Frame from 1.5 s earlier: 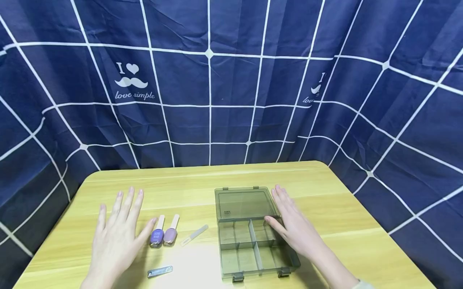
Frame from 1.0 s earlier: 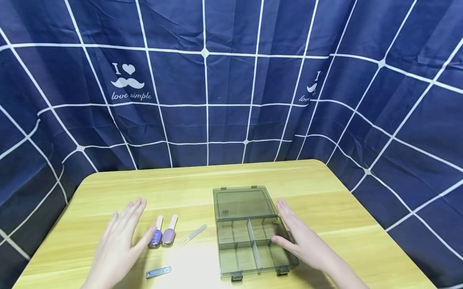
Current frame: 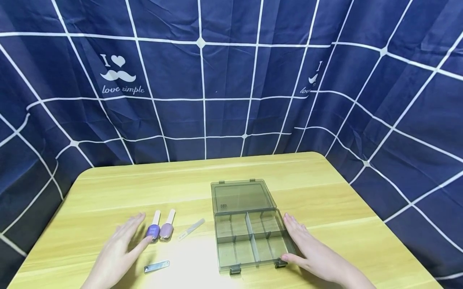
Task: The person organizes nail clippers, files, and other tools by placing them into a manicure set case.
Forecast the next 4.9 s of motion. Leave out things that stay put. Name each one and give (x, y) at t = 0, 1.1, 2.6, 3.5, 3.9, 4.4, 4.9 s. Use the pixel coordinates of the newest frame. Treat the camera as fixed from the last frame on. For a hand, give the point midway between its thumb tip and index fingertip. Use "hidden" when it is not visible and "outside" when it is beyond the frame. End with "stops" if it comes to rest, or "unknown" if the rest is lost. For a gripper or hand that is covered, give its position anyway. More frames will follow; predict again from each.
blue-violet nail polish bottle: (154, 229) (154, 229) (153, 228) (158, 217) (179, 216) (211, 219) (228, 219)
left hand: (153, 226) (156, 231) (156, 238) (162, 225) (184, 223) (214, 226) (231, 225)

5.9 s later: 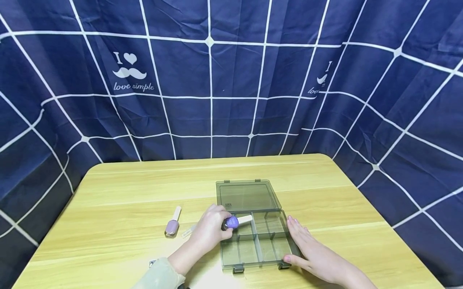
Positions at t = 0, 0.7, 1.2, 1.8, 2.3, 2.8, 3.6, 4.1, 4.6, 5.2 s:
left hand: (238, 226) (238, 230) (237, 231) (237, 232) (237, 233) (238, 211) (188, 201) (175, 210) (178, 219) (182, 225)

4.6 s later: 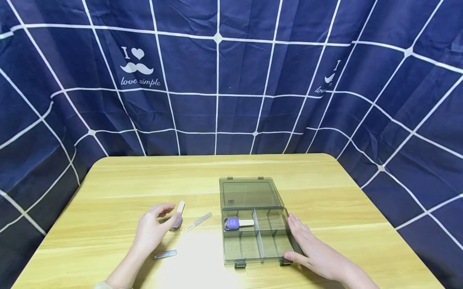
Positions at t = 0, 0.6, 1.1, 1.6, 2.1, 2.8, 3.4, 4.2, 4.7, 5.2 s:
mauve nail polish bottle: (177, 218) (177, 218) (176, 218) (176, 218) (176, 217) (176, 216) (176, 216) (193, 208) (224, 208) (238, 216)
left hand: (182, 213) (186, 220) (185, 222) (183, 223) (184, 223) (181, 223) (181, 222) (198, 215) (227, 213) (241, 218)

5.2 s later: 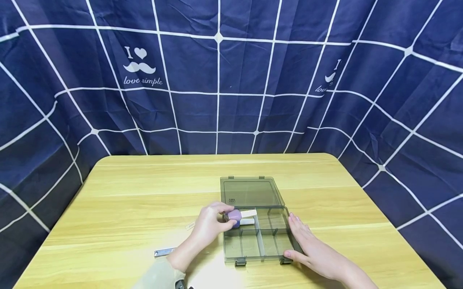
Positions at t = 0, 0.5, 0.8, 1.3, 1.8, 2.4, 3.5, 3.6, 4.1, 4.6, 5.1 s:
left hand: (241, 217) (243, 219) (242, 219) (243, 220) (242, 214) (207, 213) (169, 248) (169, 250) (171, 253) stops

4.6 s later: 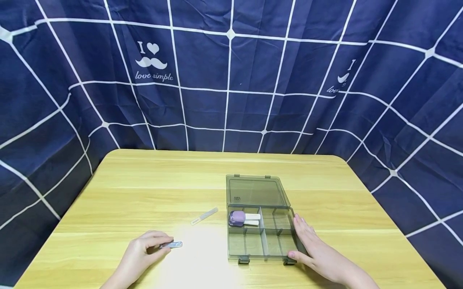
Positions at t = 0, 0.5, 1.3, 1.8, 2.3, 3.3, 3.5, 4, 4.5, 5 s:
metal nail clipper: (171, 245) (171, 245) (177, 237) (195, 228) (226, 230) (249, 240) (249, 242) (249, 245) stops
left hand: (177, 248) (178, 250) (184, 241) (202, 231) (233, 234) (258, 243) (259, 245) (258, 249) (258, 250) (236, 222)

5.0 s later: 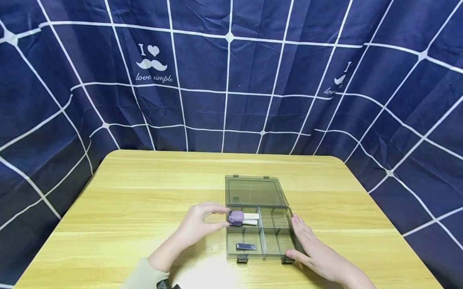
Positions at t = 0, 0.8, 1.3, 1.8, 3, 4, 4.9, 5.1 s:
translucent nail file: (206, 214) (206, 214) (204, 215) (205, 218) (206, 212) (268, 223) (287, 243) (288, 244)
left hand: (235, 221) (207, 222) (207, 222) (205, 222) (206, 218) (267, 226) (293, 243) (294, 245)

